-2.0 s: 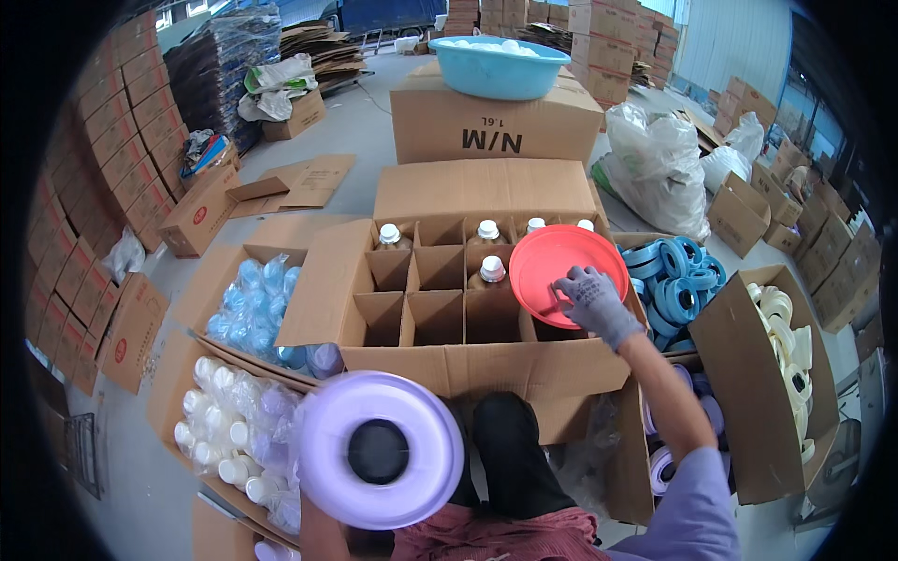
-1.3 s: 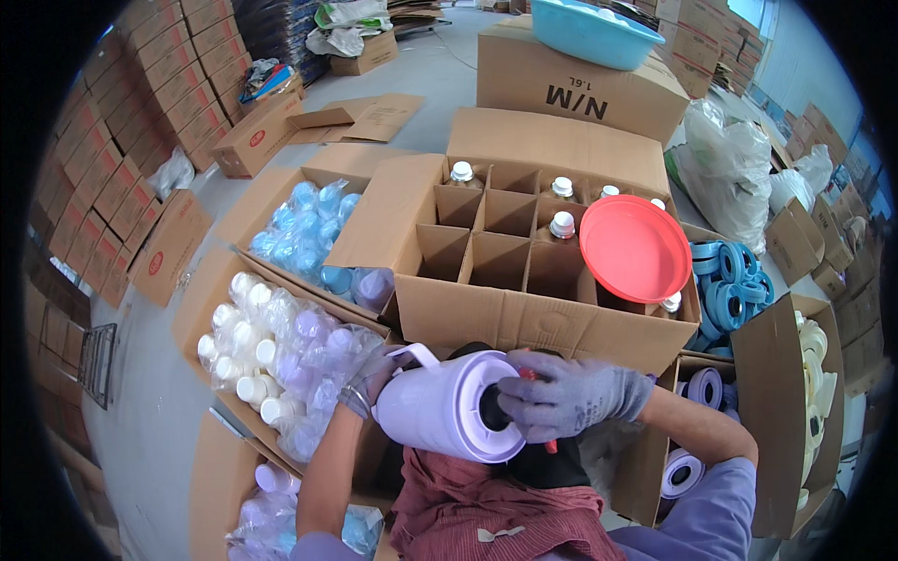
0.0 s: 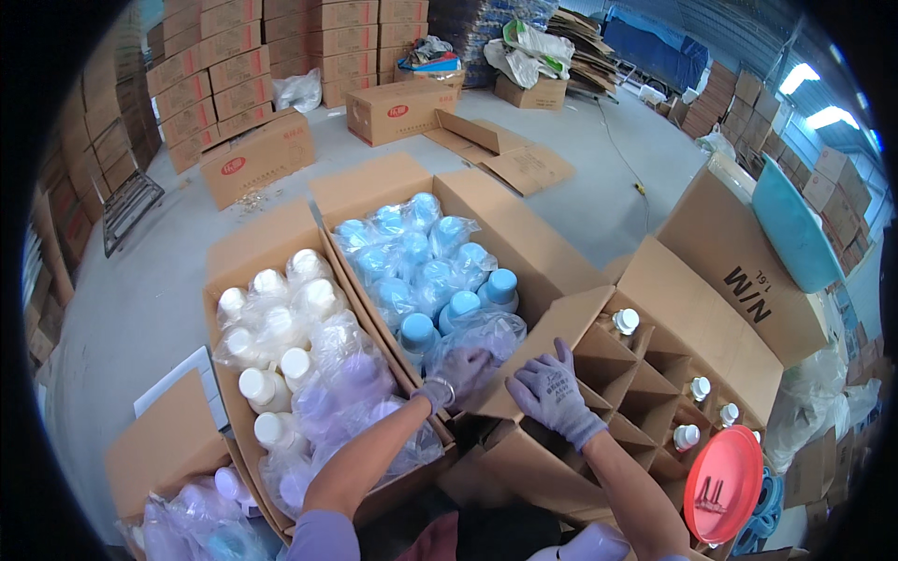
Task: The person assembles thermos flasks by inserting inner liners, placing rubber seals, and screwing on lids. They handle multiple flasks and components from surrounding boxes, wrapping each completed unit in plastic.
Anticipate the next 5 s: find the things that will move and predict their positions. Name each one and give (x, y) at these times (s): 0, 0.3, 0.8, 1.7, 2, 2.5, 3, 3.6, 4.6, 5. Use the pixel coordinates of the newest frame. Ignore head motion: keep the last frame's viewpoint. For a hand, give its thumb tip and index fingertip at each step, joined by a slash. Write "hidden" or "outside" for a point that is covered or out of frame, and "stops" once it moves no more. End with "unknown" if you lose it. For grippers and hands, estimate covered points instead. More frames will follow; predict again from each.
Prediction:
purple thermos flask: (589, 547) (589, 547) (589, 547) (589, 547) (589, 547) outside (359, 354) (529, 320) (517, 309) hidden
clear plastic bag: (435, 285) (435, 277) (437, 265) (530, 414) (515, 554) outside (346, 362) (532, 310) (483, 261) (483, 261)
blue thermos body: (498, 299) (498, 299) (498, 299) (498, 299) (498, 299) (498, 299) (498, 299) (498, 299) (496, 256) (567, 268)
blue cup cap: (502, 282) (502, 282) (502, 282) (502, 282) (502, 282) (502, 282) (502, 282) (502, 282) (497, 221) (549, 336)
cardboard flap of divided carton: (540, 353) (548, 349) (551, 346) (550, 368) (550, 368) (550, 368) (535, 335) (544, 345) (541, 345) (536, 338)
left hand: (485, 353)/(482, 356) (462, 292)/(450, 277) (418, 248)/(421, 252) (514, 455)/(512, 416) outside outside (345, 415)/(361, 403) (505, 331)/(501, 323) (494, 268)/(492, 274) (532, 370)/(532, 348)
right hand: (512, 391)/(516, 389) (508, 395)/(516, 398) (499, 394)/(504, 391) (562, 466)/(572, 464) outside outside (528, 401)/(524, 379) (520, 389)/(527, 391) (512, 384)/(516, 372) (553, 397)/(654, 334)

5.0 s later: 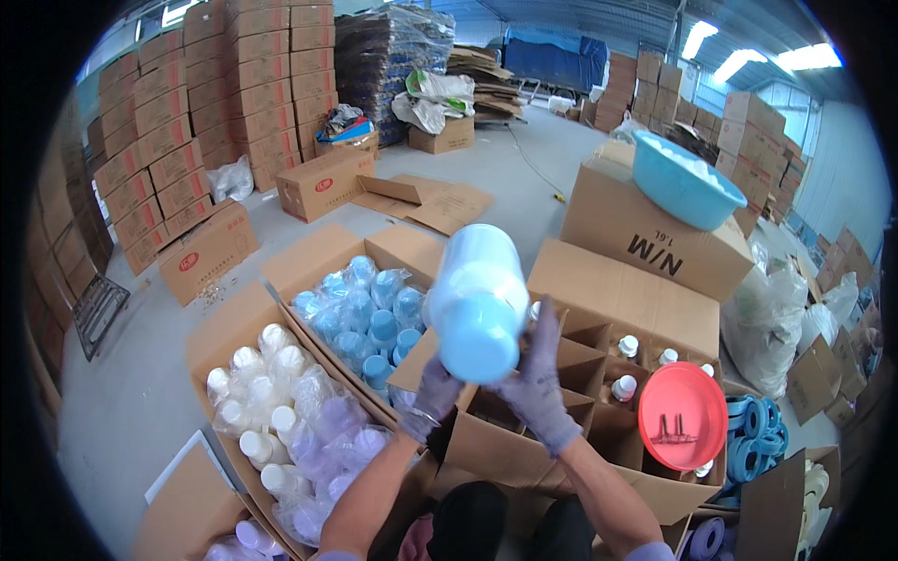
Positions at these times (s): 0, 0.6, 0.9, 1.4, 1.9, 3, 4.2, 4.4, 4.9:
blue thermos body: (478, 285) (586, 443) (528, 533) (536, 542) (533, 531) (462, 554) outside outside outside
blue cup cap: (478, 341) (591, 545) (684, 451) (678, 437) stops
silver glass liner with white stopper: (537, 313) (537, 313) (537, 313) (538, 314) (556, 306) outside (566, 539) (541, 552) (558, 554)
left hand: (470, 369)/(467, 353) (527, 506)/(540, 485) (479, 552)/(493, 537) (518, 522)/(538, 506) (494, 351)/(507, 351) outside/(460, 542) (545, 534)/(530, 514) (549, 557)/(522, 537) (579, 509)/(581, 492)
right hand: (474, 375)/(537, 309) (603, 558)/outside (674, 484)/(678, 438) (536, 323)/(542, 302) (562, 328)/(565, 290) outside/(535, 539) outside (703, 496)/(704, 490) (743, 473)/(741, 474)

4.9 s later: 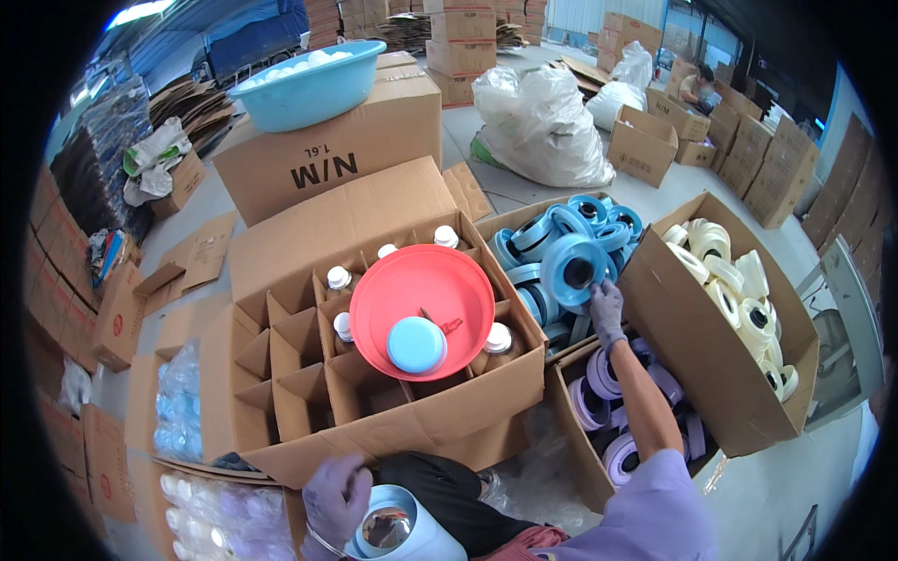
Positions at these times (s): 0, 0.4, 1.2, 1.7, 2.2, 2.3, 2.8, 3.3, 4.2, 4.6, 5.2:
blue thermos body: (407, 533) (407, 533) (407, 533) (418, 554) (415, 555) outside (470, 557) (440, 540) (422, 525) (414, 508) (413, 520)
blue screw-on base with black center: (575, 271) (348, 431) (314, 484) (360, 531) (359, 537) outside (513, 548) (478, 537) (457, 517) (458, 511) (425, 509)
left hand: (369, 478)/(359, 461) (366, 444)/(375, 397) (362, 508)/(318, 457) (389, 560)/(378, 514) (358, 508)/(351, 489) (377, 504)/(365, 480) outside/(415, 544) (387, 537)/(398, 526) (363, 525)/(377, 516) (387, 542)/(390, 530) (349, 519)/(359, 510)
right hand: (585, 285)/(585, 286) (413, 397)/(375, 378) (349, 430)/(358, 473) (390, 490)/(377, 481) (412, 535)/(384, 520) outside/(409, 556) (520, 496)/(506, 482) (484, 496)/(459, 468) (452, 482)/(430, 444) (470, 443)/(441, 450) (439, 506)/(401, 452)

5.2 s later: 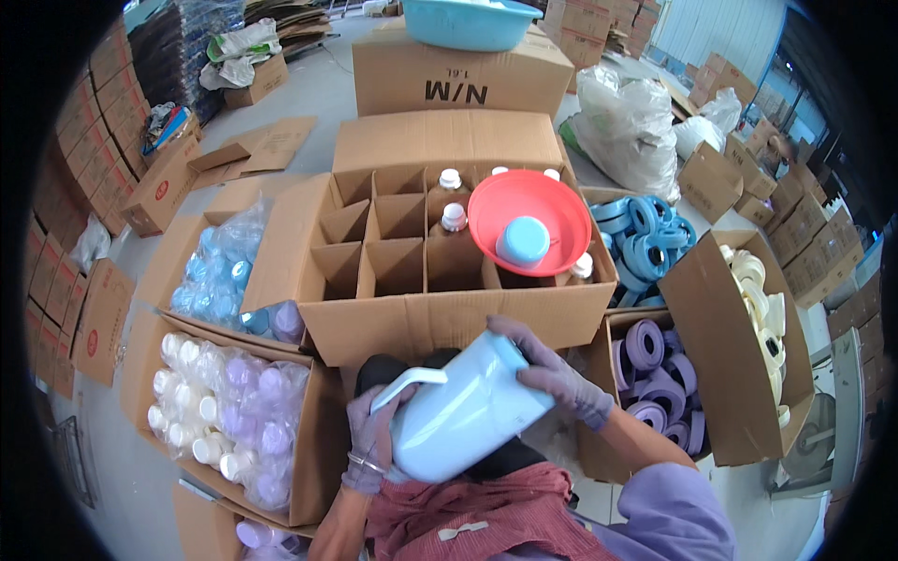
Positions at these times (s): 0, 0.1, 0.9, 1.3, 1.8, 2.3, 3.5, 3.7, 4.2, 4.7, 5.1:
clear plastic bag: (244, 229) (244, 229) (244, 229) (244, 229) (244, 229) (244, 229) (325, 240) (318, 231) (331, 241) (311, 236) (296, 229)
blue thermos body: (460, 411) (456, 401) (376, 252) (406, 436) (433, 421) hidden hidden hidden hidden hidden hidden
blue cup cap: (522, 241) (522, 241) (477, 327) (435, 323) (440, 366) hidden hidden hidden hidden hidden hidden
blue screw-on base with black center: (521, 369) (516, 361) (307, 194) (391, 515) hidden hidden hidden hidden hidden hidden hidden
cardboard flap of divided carton: (285, 244) (285, 244) (285, 244) (285, 244) (285, 244) (311, 255) (300, 254) stops
left hand: (399, 394)/(410, 387) (393, 388)/(401, 379) (415, 327)/(372, 298) (366, 346)/(374, 328) (287, 317)/(274, 298) (267, 258)/(254, 253) (346, 239)/(348, 240) (319, 222)/(316, 223) (332, 274)/(334, 279) (333, 237)/(321, 216) (294, 228)/(298, 230)
right hand: (523, 378)/(492, 326) (518, 369)/(492, 321) (475, 342)/(490, 297) (420, 303)/(411, 311) (412, 365)/(442, 341) (303, 271)/(316, 270) (304, 269)/(310, 267) (306, 267)/(315, 264) stops

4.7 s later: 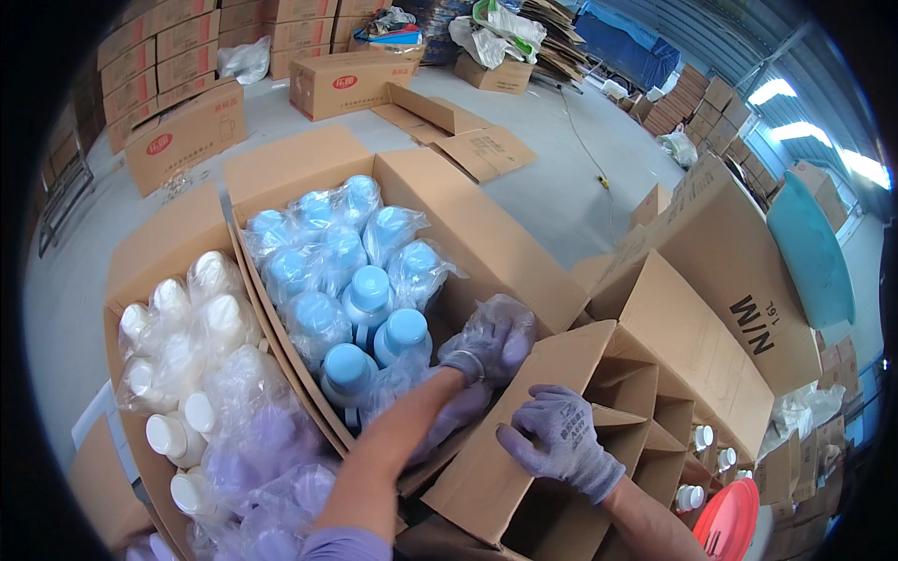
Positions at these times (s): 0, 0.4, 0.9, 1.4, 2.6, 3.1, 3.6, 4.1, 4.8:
clear plastic bag: (421, 271) (421, 271) (432, 253) (605, 315) outside hidden outside outside hidden
purple thermos body: outside outside outside outside outside outside outside (165, 548) hidden
purple cup cap: (165, 555) (165, 555) (165, 555) (165, 555) (165, 555) (165, 555) (165, 555) outside (735, 553)
left hand: (517, 350)/(523, 314) (487, 301)/(484, 301) (418, 244)/(428, 241) (150, 28)/outside outside unknown
right hand: (504, 435)/(525, 442) (507, 436)/(530, 444) (492, 427)/(515, 436) (542, 396)/(615, 338) outside outside outside outside (713, 546)/(734, 533)

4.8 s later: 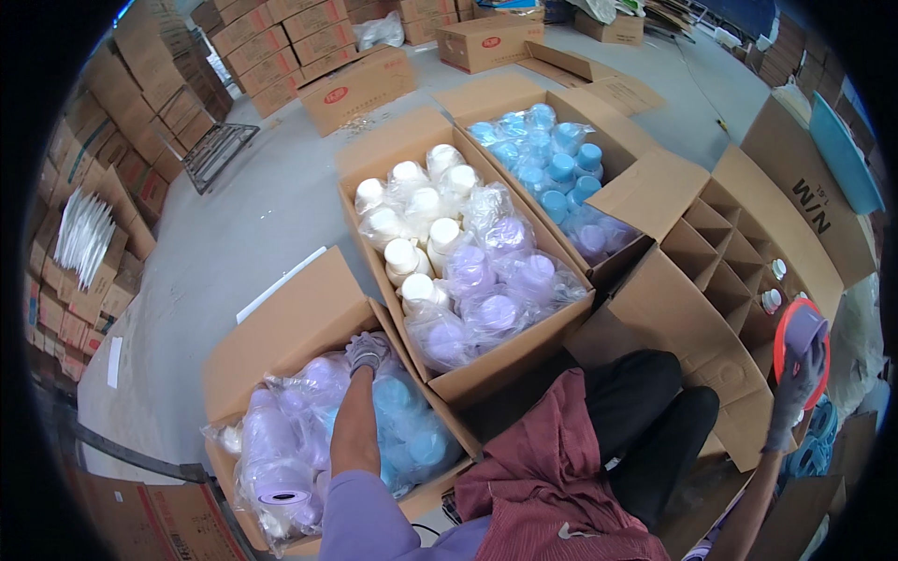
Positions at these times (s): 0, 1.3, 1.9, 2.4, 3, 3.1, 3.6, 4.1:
purple thermos body: hidden (726, 410) (715, 440) (701, 454) (609, 434) (621, 428) (656, 412) (678, 472)
silver glass liner with white stopper: (769, 302) (751, 302) (789, 284) (695, 365) (612, 450) (630, 438) (677, 426) (676, 445)
left hand: (381, 342)/(364, 337) (691, 358)/(695, 365) (735, 257)/(748, 257) (675, 348)/(677, 296) (558, 403)/(570, 387) (574, 406)/(584, 392) (586, 402)/(587, 394) (685, 444)/(666, 412)
right hand: (791, 352)/(804, 334) (743, 309)/(747, 295) (780, 314)/(806, 288) (664, 481)/(696, 448) (624, 493)/(663, 428) (642, 476)/(681, 412) (697, 450)/(747, 398) (689, 525)/(707, 516)

